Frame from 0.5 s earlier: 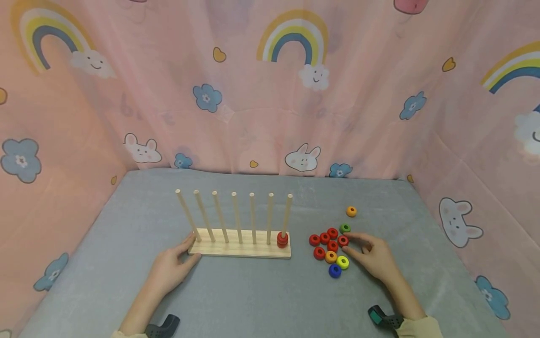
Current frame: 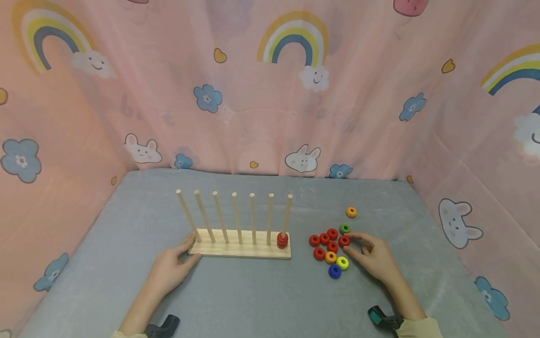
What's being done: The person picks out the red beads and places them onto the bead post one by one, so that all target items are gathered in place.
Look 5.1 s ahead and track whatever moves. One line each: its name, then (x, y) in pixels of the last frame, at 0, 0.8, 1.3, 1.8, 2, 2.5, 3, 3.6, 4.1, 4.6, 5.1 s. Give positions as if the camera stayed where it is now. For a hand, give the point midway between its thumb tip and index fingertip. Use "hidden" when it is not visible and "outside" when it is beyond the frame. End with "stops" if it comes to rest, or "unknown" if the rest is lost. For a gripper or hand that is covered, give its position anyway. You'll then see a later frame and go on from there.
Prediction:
red wooden bead: (344, 240) (346, 240) (345, 236) (343, 229) (343, 226) (339, 218) (330, 213) (315, 203) (306, 197) (302, 190) (303, 191)
right hand: (350, 242) (351, 239) (350, 236) (349, 230) (350, 228) (345, 221) (338, 215) (323, 205) (314, 200) (311, 193) (311, 194)

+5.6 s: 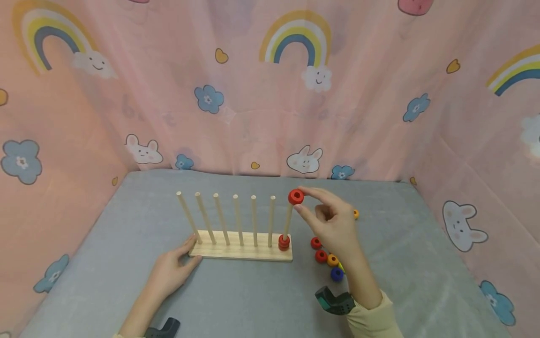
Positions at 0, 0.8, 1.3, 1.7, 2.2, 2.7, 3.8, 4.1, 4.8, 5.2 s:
red wooden bead: (295, 196) (291, 198) (291, 200) (290, 201) (291, 201) (291, 200) (285, 237) stops
right hand: (304, 199) (299, 200) (298, 202) (298, 203) (298, 203) (298, 202) (299, 202) (313, 200) (345, 223) (346, 230)

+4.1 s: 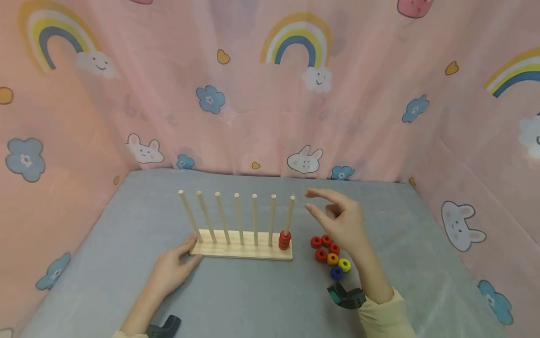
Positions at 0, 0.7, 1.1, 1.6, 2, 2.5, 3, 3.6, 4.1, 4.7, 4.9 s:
right hand: (313, 200) (345, 222) (346, 230) (344, 233) (343, 233) stops

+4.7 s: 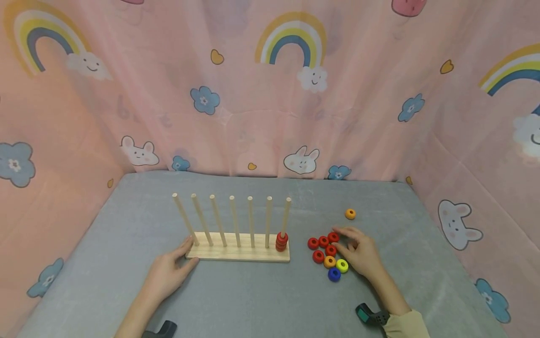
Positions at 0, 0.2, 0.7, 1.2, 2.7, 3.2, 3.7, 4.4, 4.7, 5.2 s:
red wooden bead: (333, 237) (333, 236) (334, 236) (334, 235) (331, 229) (326, 225) (318, 218) (306, 205) (304, 201) (304, 195)
right hand: (339, 236) (338, 237) (339, 237) (339, 235) (335, 230) (330, 227) (323, 220) (312, 208) (310, 203) (310, 197)

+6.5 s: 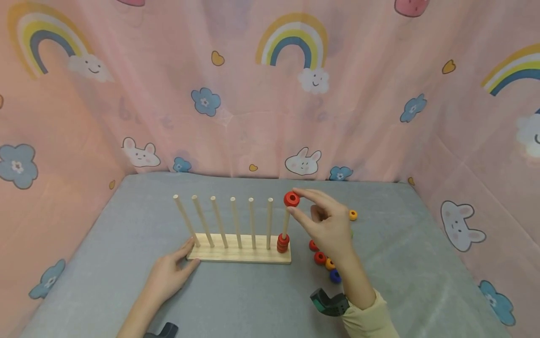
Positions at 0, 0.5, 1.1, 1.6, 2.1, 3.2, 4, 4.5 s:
red wooden bead: (291, 199) (289, 200) (289, 201) (289, 201) (289, 202) (288, 202) (287, 210) (284, 234)

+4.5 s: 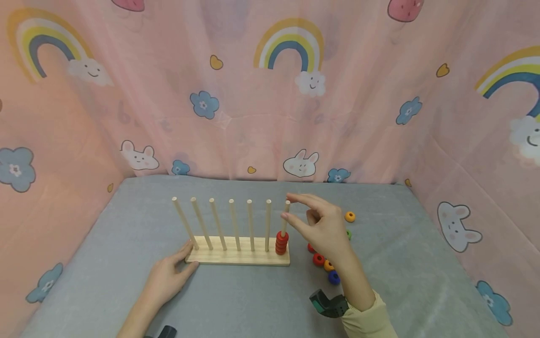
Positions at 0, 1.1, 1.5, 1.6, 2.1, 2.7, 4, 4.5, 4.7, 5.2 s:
right hand: (292, 206) (336, 214) (340, 233) (340, 235) (339, 244) stops

